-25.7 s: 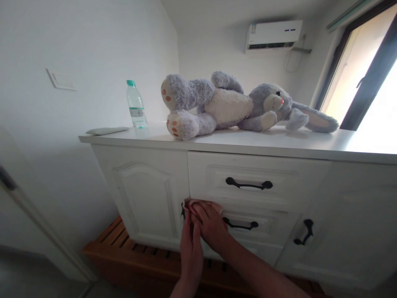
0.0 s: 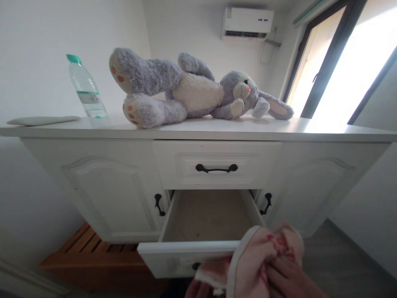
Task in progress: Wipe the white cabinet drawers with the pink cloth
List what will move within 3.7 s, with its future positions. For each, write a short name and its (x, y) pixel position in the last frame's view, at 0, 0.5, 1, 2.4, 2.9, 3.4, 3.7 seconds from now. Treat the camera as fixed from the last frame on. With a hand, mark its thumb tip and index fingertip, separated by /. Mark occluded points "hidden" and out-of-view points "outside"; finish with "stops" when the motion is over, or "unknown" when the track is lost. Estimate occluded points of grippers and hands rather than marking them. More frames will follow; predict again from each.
pink cloth: (257, 261) (282, 235) (171, 205) (231, 217) (179, 218) (182, 203) (214, 202)
right hand: (264, 285)/(257, 284) (302, 244)/(293, 234) (176, 220)/(173, 218) (229, 227)/(228, 222) (178, 231)/(176, 221) (184, 216)/(181, 206) (221, 206)/(213, 201)

